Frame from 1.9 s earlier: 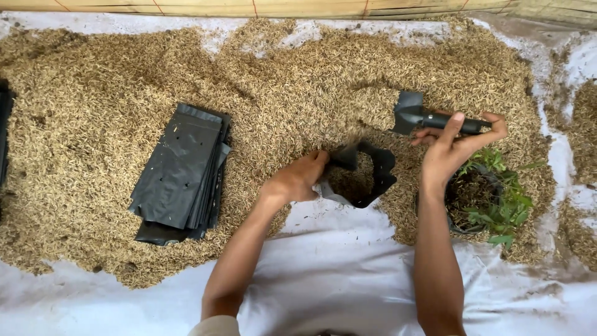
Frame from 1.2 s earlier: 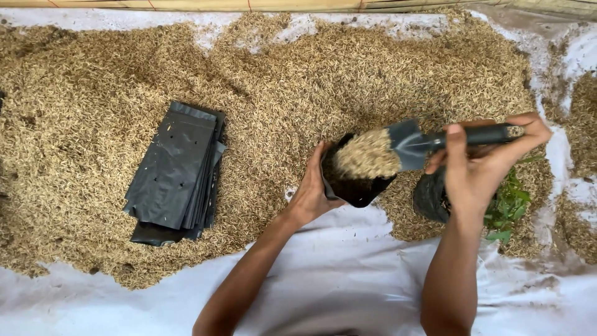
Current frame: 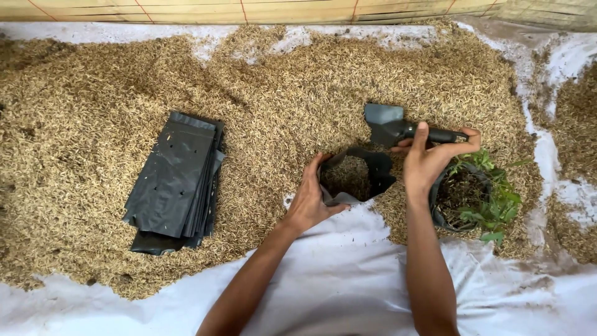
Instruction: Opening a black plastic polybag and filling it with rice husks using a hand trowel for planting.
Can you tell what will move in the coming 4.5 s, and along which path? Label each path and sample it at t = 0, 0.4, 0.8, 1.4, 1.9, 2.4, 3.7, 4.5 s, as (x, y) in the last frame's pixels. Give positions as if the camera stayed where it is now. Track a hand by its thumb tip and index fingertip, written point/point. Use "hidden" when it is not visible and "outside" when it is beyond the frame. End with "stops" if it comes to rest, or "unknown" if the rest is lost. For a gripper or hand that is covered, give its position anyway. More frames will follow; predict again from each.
black hand trowel: (399, 130) (411, 126) (429, 142) (446, 140) (408, 132) (377, 135) (387, 165) (376, 163)
left hand: (343, 208)/(320, 154) (348, 206)/(315, 152) (347, 207)/(315, 152) (344, 190)/(323, 146) (320, 148)/(325, 141) (328, 170)/(334, 164) (323, 176)/(332, 166) (324, 166)/(337, 150)
right hand: (420, 121)/(457, 126) (433, 119)/(478, 121) (460, 128)/(517, 130) (479, 131)/(554, 144) (432, 121)/(468, 118) (399, 125)/(435, 128) (395, 160)/(439, 148) (387, 162)/(412, 153)

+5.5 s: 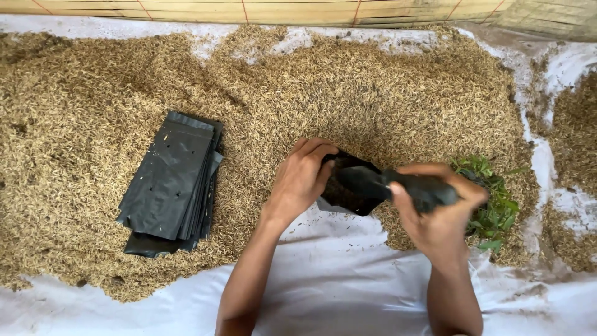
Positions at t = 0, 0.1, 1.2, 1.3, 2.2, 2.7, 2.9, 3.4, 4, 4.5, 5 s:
black hand trowel: (390, 184) (390, 186) (383, 167) (371, 167) (370, 190) (387, 184) (388, 182) (383, 184) (387, 176) (383, 178) (437, 238)
open black plastic polybag: (350, 185) (349, 185) (350, 182) (349, 182) (351, 179) (353, 180) (352, 180) (353, 182) (354, 183) (353, 184) (339, 179)
left hand: (328, 163)/(333, 153) (334, 163)/(338, 154) (323, 155)/(332, 138) (320, 152)/(327, 134) (321, 175)/(335, 151) (314, 177)/(336, 150) (312, 179)/(335, 149) (312, 180)/(338, 152) (315, 185)/(339, 149) (331, 182)/(339, 150) (320, 172)/(331, 164)
right hand: (390, 178)/(433, 173) (387, 187)/(401, 183) (389, 172)/(421, 162) (377, 176)/(402, 163) (378, 201)/(406, 180) (398, 189)/(426, 174) (395, 191)/(432, 179) (387, 188)/(415, 171) (393, 176)/(410, 169) (385, 180)/(414, 168) (467, 274)/(465, 259)

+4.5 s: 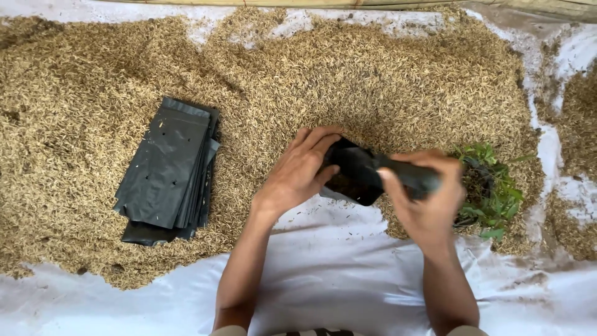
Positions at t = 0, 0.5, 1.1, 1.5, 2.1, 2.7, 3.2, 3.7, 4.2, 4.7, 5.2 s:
black hand trowel: (382, 167) (434, 229) (342, 235) (348, 165) (358, 241) (378, 199) (345, 194) (375, 163) (387, 140) (397, 129) (412, 132)
open black plastic polybag: (352, 173) (337, 168) (244, 126) (249, 130) (258, 133) (261, 134) (266, 137) (288, 156) (344, 168) (349, 157) (345, 163)
left hand: (329, 171)/(337, 138) (318, 160)/(329, 153) (216, 139)/(216, 119) (223, 140)/(222, 121) (233, 142)/(235, 123) (237, 141)/(238, 123) (241, 143)/(245, 127) (269, 154)/(272, 149) (328, 165)/(332, 161) (332, 152)/(330, 135) (311, 155)/(317, 143)
right hand: (384, 169)/(415, 157) (463, 265)/(462, 250) (363, 256)/(357, 231) (358, 176)/(353, 159) (383, 257)/(372, 237) (387, 225)/(389, 203) (363, 212)/(357, 195) (389, 175)/(389, 163) (399, 150)/(399, 136) (418, 113)/(447, 114) (441, 120)/(483, 116)

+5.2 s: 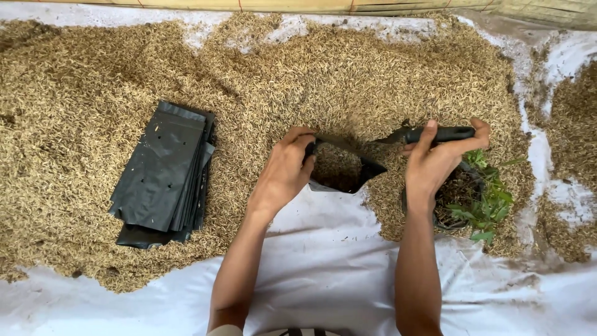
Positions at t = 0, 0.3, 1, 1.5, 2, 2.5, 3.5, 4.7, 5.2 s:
black hand trowel: (406, 134) (413, 134) (423, 134) (436, 133) (397, 142) (372, 151) (379, 143) (377, 149) (357, 146)
left hand: (308, 158)/(314, 146) (334, 188)/(332, 175) (318, 184)/(327, 181) (320, 182)/(325, 181) (323, 182)/(328, 182) (314, 173)/(313, 169) (293, 145)/(295, 140) (311, 146)/(320, 132) (311, 145)/(320, 133)
right hand: (434, 122)/(474, 118) (440, 126)/(479, 124) (457, 127)/(495, 129) (472, 136)/(521, 134) (429, 130)/(480, 123) (391, 144)/(435, 142) (394, 142)/(444, 138) (392, 151)/(417, 140) (373, 154)/(393, 144)

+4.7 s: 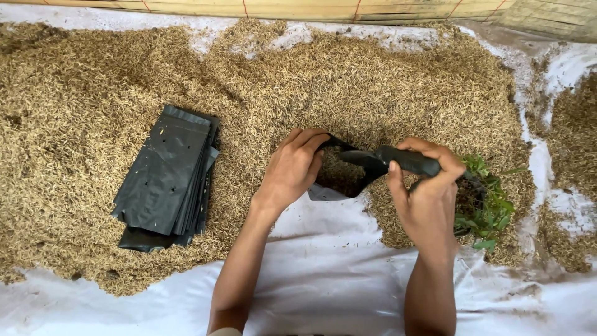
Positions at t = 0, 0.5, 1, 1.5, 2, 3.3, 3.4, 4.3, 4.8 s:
black hand trowel: (384, 156) (365, 152) (362, 159) (362, 174) (375, 174) (384, 162) (384, 161) (389, 152) (378, 150)
right hand: (399, 158)/(425, 148) (380, 161)/(400, 152) (375, 170)/(397, 162) (372, 172)/(394, 159) (386, 170)/(406, 157) (396, 160)/(411, 153) (394, 159)/(409, 155) (403, 157)/(423, 150) (390, 157)/(407, 149)

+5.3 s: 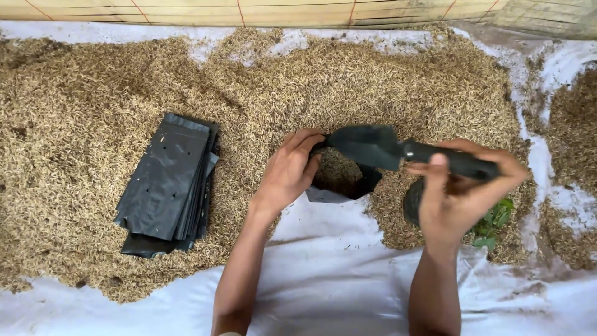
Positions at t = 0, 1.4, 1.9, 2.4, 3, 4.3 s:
black hand trowel: (407, 151) (384, 130) (403, 131) (395, 150) (412, 128) (385, 130)
right hand: (438, 148)/(479, 154) (413, 133)/(434, 129) (444, 129)/(464, 133) (436, 137)/(471, 141) (438, 133)/(461, 133) (429, 130)/(445, 125)

